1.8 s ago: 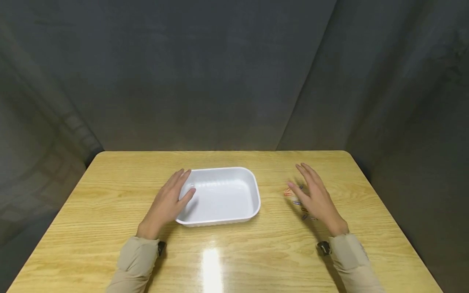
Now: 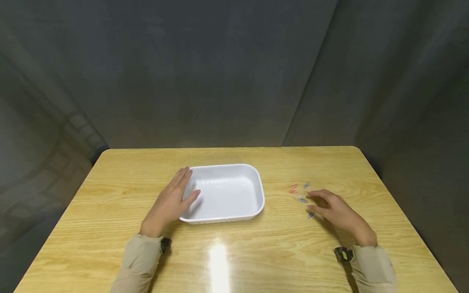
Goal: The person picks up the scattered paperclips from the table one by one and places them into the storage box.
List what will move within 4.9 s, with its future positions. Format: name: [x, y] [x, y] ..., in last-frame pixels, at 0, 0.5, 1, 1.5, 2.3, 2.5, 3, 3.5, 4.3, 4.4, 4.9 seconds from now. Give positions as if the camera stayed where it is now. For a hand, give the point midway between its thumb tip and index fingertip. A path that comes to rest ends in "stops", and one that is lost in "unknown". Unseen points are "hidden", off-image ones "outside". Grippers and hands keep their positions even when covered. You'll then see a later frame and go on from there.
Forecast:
white paperclip: hidden hidden hidden [314, 211] [314, 208] [312, 203] [310, 199] [303, 199] [291, 195] [287, 193] [264, 186]
right hand: [312, 203] [315, 210] [315, 211] [318, 215] [320, 211] [320, 208] [316, 202] [310, 203] [295, 198] [290, 197] [266, 189]

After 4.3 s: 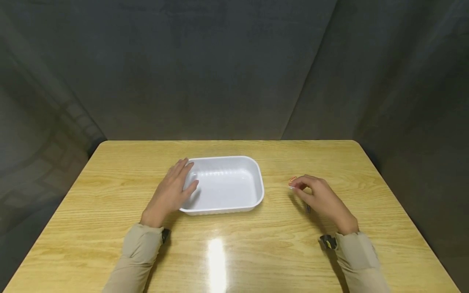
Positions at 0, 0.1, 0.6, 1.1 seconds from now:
white paperclip: [291, 187] [287, 185] [264, 178] [248, 177]
right hand: [295, 191] [290, 189] [266, 181] [252, 180]

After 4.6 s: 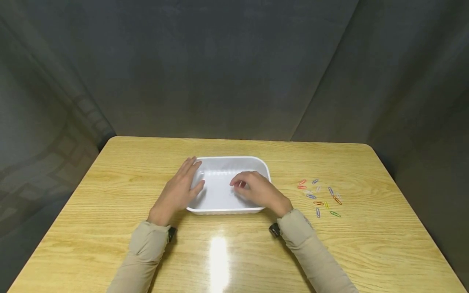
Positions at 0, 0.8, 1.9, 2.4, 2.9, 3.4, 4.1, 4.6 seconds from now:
right hand: [236, 189] [252, 187] [272, 199] [285, 203] [301, 208] [312, 212] [321, 217] [321, 216]

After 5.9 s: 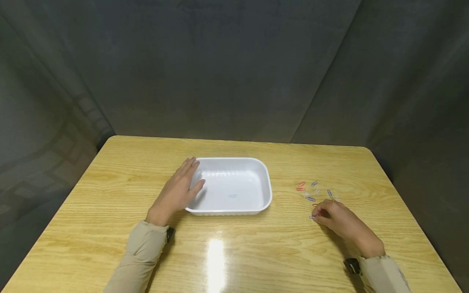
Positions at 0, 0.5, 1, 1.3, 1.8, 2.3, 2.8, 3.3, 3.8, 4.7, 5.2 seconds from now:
blue paperclip: [314, 216] [312, 214] [312, 214] [312, 215] [311, 215] [312, 215] [309, 212] [301, 204] [290, 194] [266, 185] [256, 183]
right hand: [318, 221] [316, 219] [316, 218] [317, 219] [315, 219] [315, 219] [312, 216] [306, 208] [294, 198] [269, 188] [258, 188]

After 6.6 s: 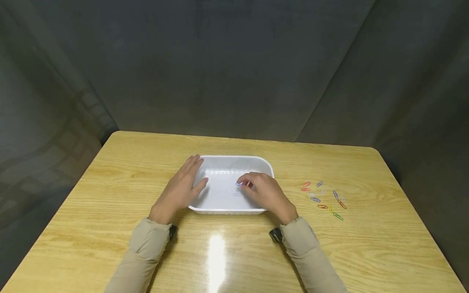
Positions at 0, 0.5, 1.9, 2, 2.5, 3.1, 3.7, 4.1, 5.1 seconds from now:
blue paperclip: [240, 183] [240, 184] [240, 186] [240, 186] [243, 190] [247, 194] stops
right hand: [242, 187] [242, 187] [243, 188] [243, 188] [243, 187] [251, 186] [269, 186] [278, 188] [306, 193]

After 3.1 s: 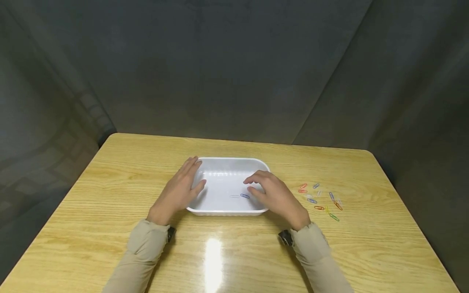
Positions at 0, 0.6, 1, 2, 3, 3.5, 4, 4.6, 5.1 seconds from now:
right hand: [249, 187] [267, 188] [276, 189] [303, 194] [334, 201] [339, 214] [336, 219] stops

